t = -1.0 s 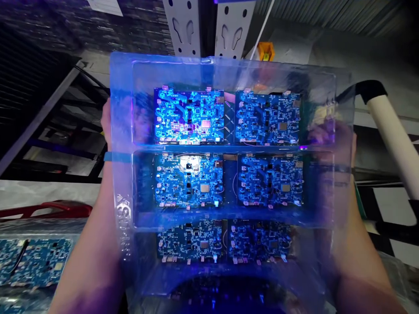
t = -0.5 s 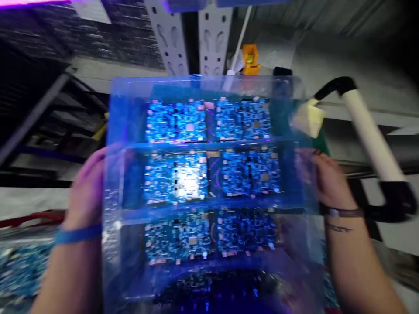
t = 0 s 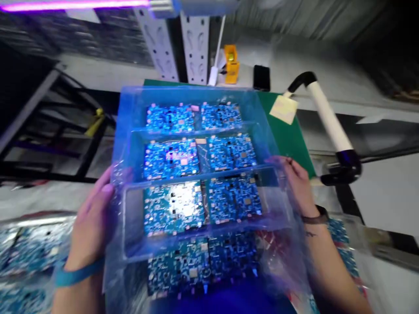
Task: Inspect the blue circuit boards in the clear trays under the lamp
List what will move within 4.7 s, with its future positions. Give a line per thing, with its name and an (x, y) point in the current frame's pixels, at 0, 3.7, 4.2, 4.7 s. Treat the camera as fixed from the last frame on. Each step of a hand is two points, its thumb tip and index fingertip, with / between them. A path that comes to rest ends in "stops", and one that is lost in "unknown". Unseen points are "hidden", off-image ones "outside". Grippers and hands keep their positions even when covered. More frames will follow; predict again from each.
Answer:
clear tray of circuit boards: (204, 188) (191, 171) (192, 168) (192, 167)
blue circuit board: (178, 266) (163, 253) (164, 250) (165, 247)
black tweezers: hidden (246, 255) (237, 251) (236, 247)
left hand: (114, 186)/(112, 169) (133, 237)/(98, 188) unknown
right hand: (279, 159)/(271, 159) (247, 260)/(233, 250) (241, 261)/(240, 253) (239, 255)/(244, 258)

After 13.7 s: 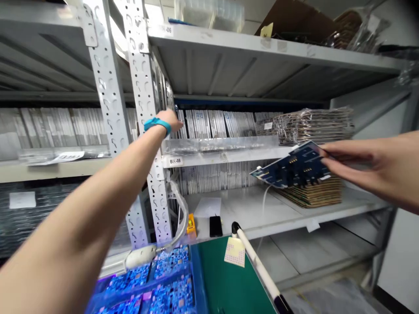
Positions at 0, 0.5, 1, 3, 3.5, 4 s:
blue circuit board: (291, 167) (231, 295) hidden outside outside (140, 311)
left hand: (181, 125)/(176, 125) outside/(180, 254) unknown
right hand: (331, 160)/(316, 151) outside/(259, 270) unknown

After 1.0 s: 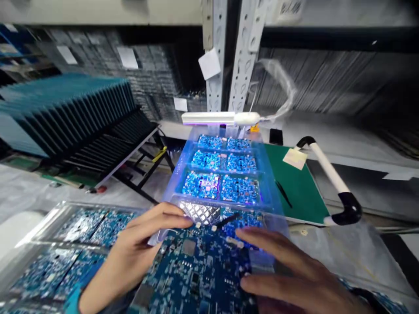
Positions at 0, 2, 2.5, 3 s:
blue circuit board: (196, 275) (221, 221) (231, 190) (227, 153)
left hand: (181, 241)/(192, 229) (218, 223)/(210, 216) (209, 197)/(208, 187) (207, 137)/(216, 142)
right hand: (272, 308)/(248, 287) (235, 233)/(230, 205) (246, 207)/(237, 183) (240, 139)/(227, 142)

